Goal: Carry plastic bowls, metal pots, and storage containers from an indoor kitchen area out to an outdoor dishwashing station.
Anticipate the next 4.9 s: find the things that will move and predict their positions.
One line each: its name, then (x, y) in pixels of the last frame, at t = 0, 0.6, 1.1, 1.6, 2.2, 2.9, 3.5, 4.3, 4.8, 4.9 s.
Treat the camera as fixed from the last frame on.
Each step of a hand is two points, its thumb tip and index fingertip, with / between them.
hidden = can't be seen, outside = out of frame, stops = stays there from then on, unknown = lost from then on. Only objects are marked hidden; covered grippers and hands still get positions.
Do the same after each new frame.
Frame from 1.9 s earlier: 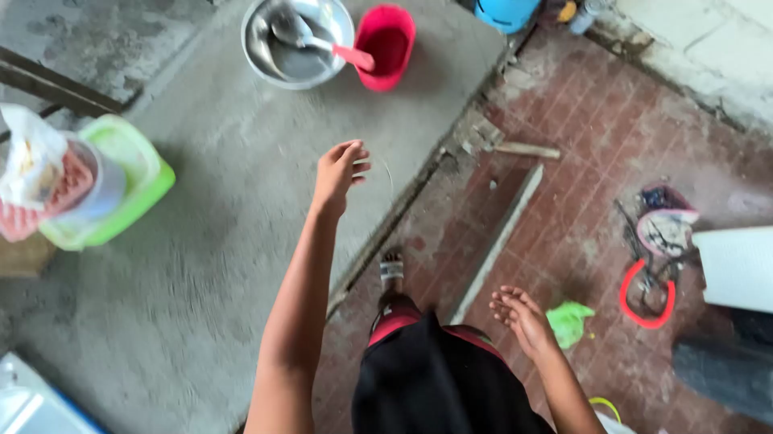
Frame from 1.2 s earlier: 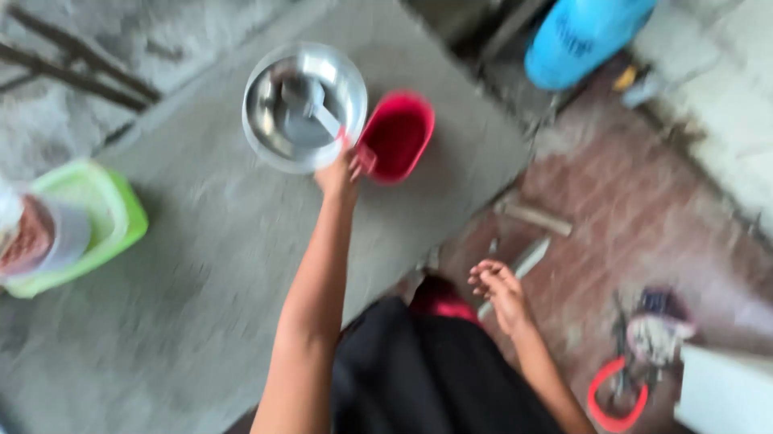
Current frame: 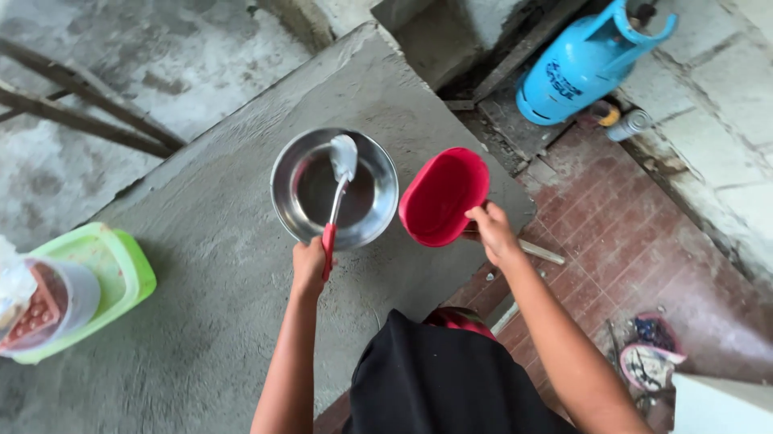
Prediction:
stainless steel bowl: (333, 189) (444, 222) (489, 243) (494, 256) (469, 260) (530, 267) (592, 211) (699, 173) outside outside
red-handled serving spoon: (337, 203) (410, 279) (445, 290) (450, 300) (420, 310) (480, 301) (558, 259) (660, 192) (772, 113) (772, 108)
red oval plastic container: (443, 197) (469, 217) (500, 232) (500, 243) (468, 248) (526, 251) (591, 197) (699, 157) outside outside
left hand: (317, 237)/(324, 244) (406, 258)/(411, 268) (440, 271)/(444, 278) (439, 280)/(445, 282) (416, 287)/(419, 292) (473, 279)/(468, 293) (546, 241)/(547, 249) (642, 181)/(639, 195) (743, 107)/(739, 120) (743, 104)/(739, 117)
right hand: (470, 210)/(468, 210) (499, 224)/(497, 227) (523, 244)/(529, 242) (529, 252)/(525, 261) (535, 256)/(538, 249) (613, 304)/(612, 299) (713, 348)/(707, 340) outside/(772, 293) outside outside

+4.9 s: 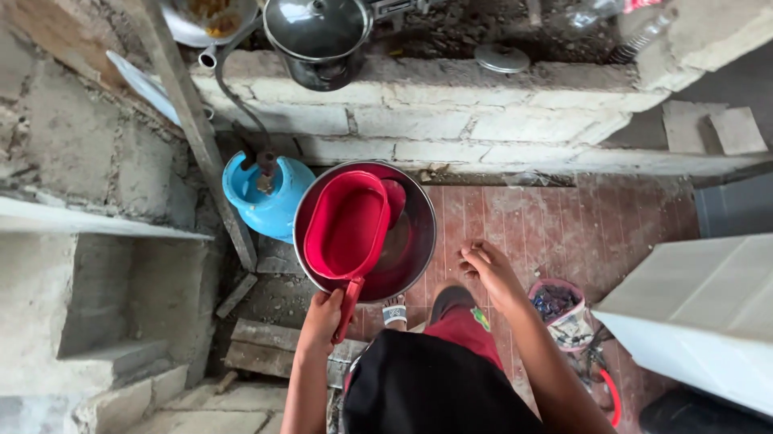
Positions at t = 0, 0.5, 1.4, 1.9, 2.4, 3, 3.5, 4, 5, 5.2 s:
stainless steel bowl: (366, 233) (353, 218) (334, 168) (316, 147) (293, 137) (289, 147) (284, 135) (284, 131) (286, 116) (297, 110)
red-handled serving spoon: (349, 301) (362, 280) (346, 206) (329, 183) (327, 168) (326, 171) (319, 160) (315, 154) (324, 135) (337, 125)
red oval plastic container: (348, 225) (334, 218) (314, 173) (295, 155) (276, 152) (274, 164) (267, 149) (266, 145) (273, 133) (287, 127)
left hand: (340, 289)/(350, 298) (344, 271)/(355, 274) (334, 217)/(341, 216) (318, 193)/(325, 192) (319, 175)/(326, 176) (321, 181)/(327, 181) (313, 172)/(323, 173) (311, 168)/(321, 170) (324, 149)/(337, 148) (337, 139)/(349, 137)
right hand: (468, 252)/(465, 250) (462, 197)/(457, 197) (409, 116)/(405, 119) (371, 83)/(367, 87) outside outside outside outside outside outside

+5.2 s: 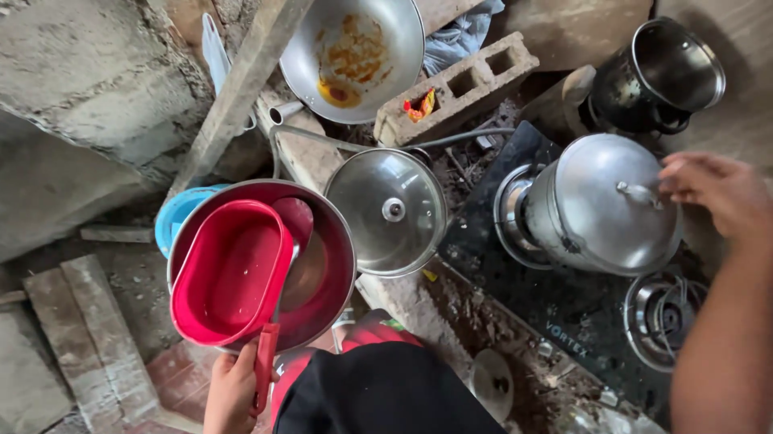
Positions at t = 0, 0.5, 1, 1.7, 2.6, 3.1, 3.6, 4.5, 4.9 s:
stainless steel bowl: (263, 265) (263, 277) (260, 279) (244, 275) (108, 422) outside outside outside outside
red-handled serving spoon: (272, 323) (290, 319) (288, 321) (272, 316) outside outside outside outside outside
red oval plastic container: (232, 272) (235, 293) (231, 296) (211, 295) outside outside outside outside outside
black two-handled steel pot: (662, 77) (662, 77) (673, 48) (625, 102) (190, 395) outside outside outside outside
left hand: (251, 341)/(265, 350) (272, 356)/(288, 359) (270, 360)/(288, 364) (252, 364)/(267, 365) outside outside outside outside outside
right hand: (674, 168)/(674, 163) (684, 90)/(672, 124) (696, 83)/(686, 83) (651, 65)/(654, 49) (377, 248)/(371, 221) (162, 403)/(162, 385) outside outside outside

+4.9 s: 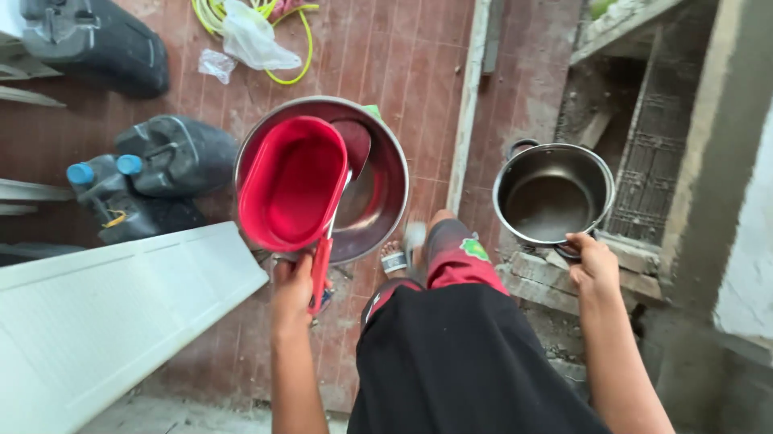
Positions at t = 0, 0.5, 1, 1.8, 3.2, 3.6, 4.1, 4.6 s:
stainless steel bowl: (324, 181) (311, 22) outside outside outside outside outside outside
red-handled serving spoon: (332, 219) (325, 57) outside outside outside outside outside outside
red oval plastic container: (292, 183) (280, 18) outside outside outside outside outside outside
black two-handled steel pot: (552, 195) (526, 69) outside outside outside outside outside outside
left hand: (309, 249)/(320, 254) (307, 77)/(316, 84) outside outside outside outside outside outside
right hand: (573, 233)/(572, 234) (553, 92)/(559, 94) outside outside outside outside outside outside

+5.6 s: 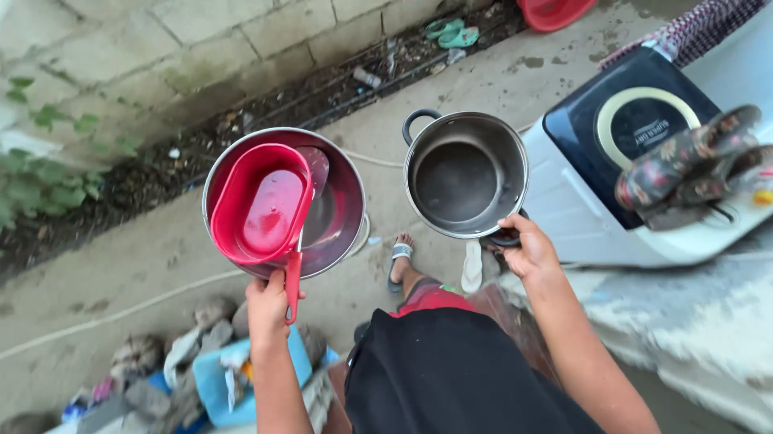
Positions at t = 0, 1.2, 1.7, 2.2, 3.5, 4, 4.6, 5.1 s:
stainless steel bowl: (285, 205) outside outside outside outside outside outside outside
red-handled serving spoon: (300, 239) outside outside outside outside outside outside outside
red oval plastic container: (261, 205) outside outside outside outside outside outside outside
black two-handled steel pot: (466, 176) (564, 4) outside outside outside outside outside outside
left hand: (281, 267)/(291, 270) outside outside outside outside outside outside outside
right hand: (503, 221)/(502, 216) (559, 35)/(559, 34) outside outside outside outside outside outside

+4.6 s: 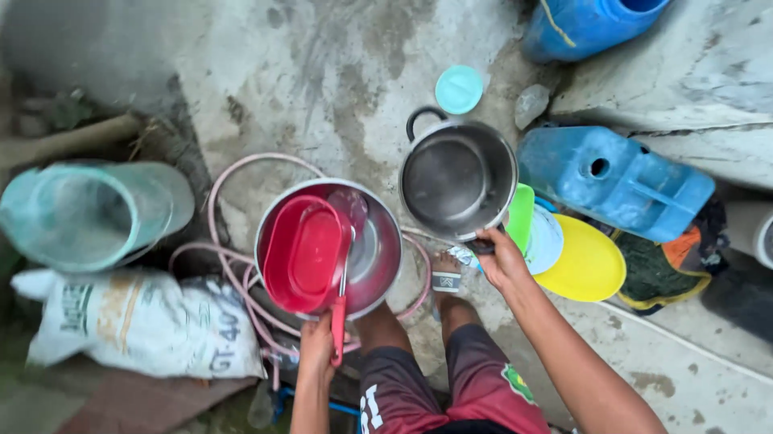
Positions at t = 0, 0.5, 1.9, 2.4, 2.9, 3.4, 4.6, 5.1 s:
stainless steel bowl: (329, 250) (356, 134) (384, 137) (384, 137) (384, 137) hidden hidden hidden
red-handled serving spoon: (344, 277) (348, 165) (370, 156) (370, 156) (370, 156) hidden hidden hidden
red oval plastic container: (306, 253) (347, 126) (381, 129) (381, 129) (381, 129) hidden hidden hidden
black two-handled steel pot: (458, 181) (436, 72) (426, 75) (426, 75) (426, 75) hidden hidden hidden
left hand: (330, 308)/(341, 313) (337, 175)/(341, 183) (355, 169)/(342, 164) (322, 236)/(316, 224) (535, 347)/(527, 324) outside outside outside
right hand: (481, 229)/(481, 219) (438, 124)/(439, 120) (427, 164)/(434, 168) (463, 304)/(470, 300) outside outside outside outside

